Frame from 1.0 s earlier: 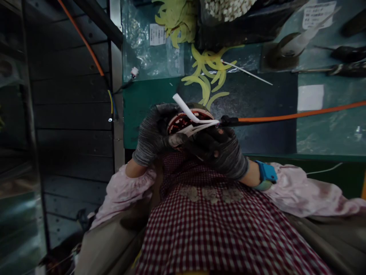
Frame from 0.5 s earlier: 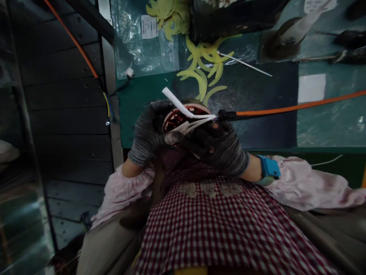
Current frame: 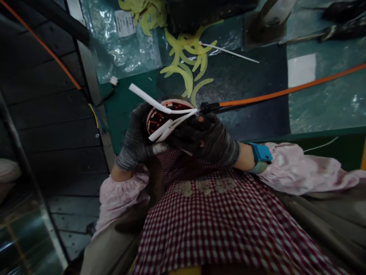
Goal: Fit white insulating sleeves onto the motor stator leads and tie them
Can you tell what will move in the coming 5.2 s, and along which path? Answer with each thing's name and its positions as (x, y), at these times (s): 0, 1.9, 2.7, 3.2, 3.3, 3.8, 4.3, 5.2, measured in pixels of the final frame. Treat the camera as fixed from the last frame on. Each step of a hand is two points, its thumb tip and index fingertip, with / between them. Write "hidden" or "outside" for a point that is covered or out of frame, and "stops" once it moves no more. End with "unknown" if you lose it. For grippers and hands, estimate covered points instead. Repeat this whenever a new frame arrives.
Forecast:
left hand: (166, 147)/(148, 104) (170, 155)/(145, 108) (172, 155)/(148, 108) (173, 158)/(147, 108) (173, 159)/(149, 107) (168, 156)/(148, 102) (165, 153)/(148, 101) (171, 161)/(145, 110)

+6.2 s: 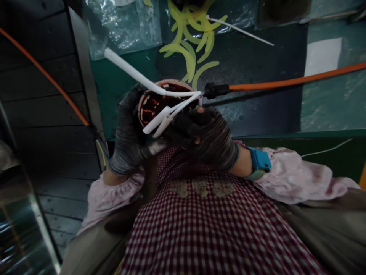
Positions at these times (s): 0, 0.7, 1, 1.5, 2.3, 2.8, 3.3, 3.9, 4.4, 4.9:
motor stator with white sleeved leads and orange cable: (167, 107) (163, 114) (163, 113) (165, 114) (173, 109) (184, 108) (186, 106) (171, 111) (175, 100) (176, 104)
black-handled flat screwdriver: hidden (362, 11) (362, 11) (362, 11) (362, 11) (362, 11) (362, 11) (362, 11) (298, 67) (232, 127)
right hand: (175, 132)/(166, 131) (174, 138)/(166, 141) (174, 138)/(165, 140) (173, 135)/(162, 134) (187, 118)/(175, 82) (192, 123)/(186, 87) (196, 126)/(189, 115) (185, 124)/(178, 103) unknown

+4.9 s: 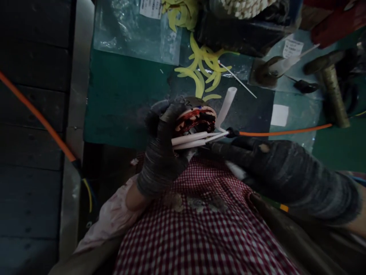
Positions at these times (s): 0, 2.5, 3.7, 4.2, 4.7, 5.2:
motor stator with white sleeved leads and orange cable: (193, 127) (199, 121) (202, 120) (194, 123) (197, 121) (199, 122)
black-handled flat screwdriver: (234, 155) (292, 111) (298, 111) (298, 111) (274, 127) (238, 152)
left hand: (201, 140)/(190, 103) (196, 143)/(189, 96) (190, 142)/(193, 96) (196, 140)/(193, 94) (201, 137)/(195, 95) (204, 141)/(197, 99)
right hand: (235, 158)/(207, 143) (223, 138)/(217, 115) (197, 138)/(215, 91) (240, 126)/(230, 110) unknown

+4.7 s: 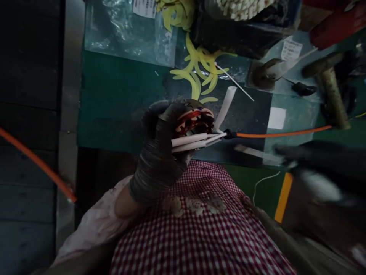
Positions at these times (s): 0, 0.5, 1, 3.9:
black-handled flat screwdriver: (272, 131) (232, 159) (229, 156) hidden

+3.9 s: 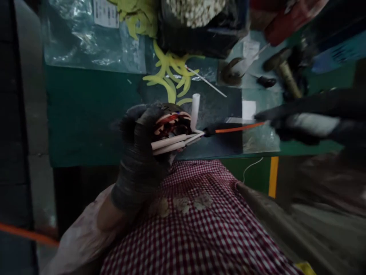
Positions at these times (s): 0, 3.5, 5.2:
motor stator with white sleeved leads and orange cable: (170, 131) (145, 120) (155, 121)
left hand: (178, 141)/(166, 106) (135, 140)/(154, 131) (162, 146)/(162, 137)

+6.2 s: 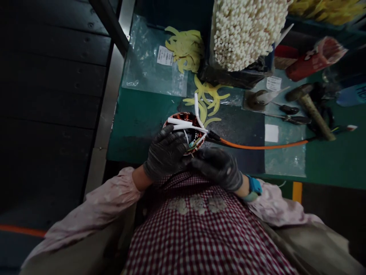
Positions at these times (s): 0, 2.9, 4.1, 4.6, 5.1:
right hand: (199, 165)/(191, 159) (234, 112)/(229, 108) unknown

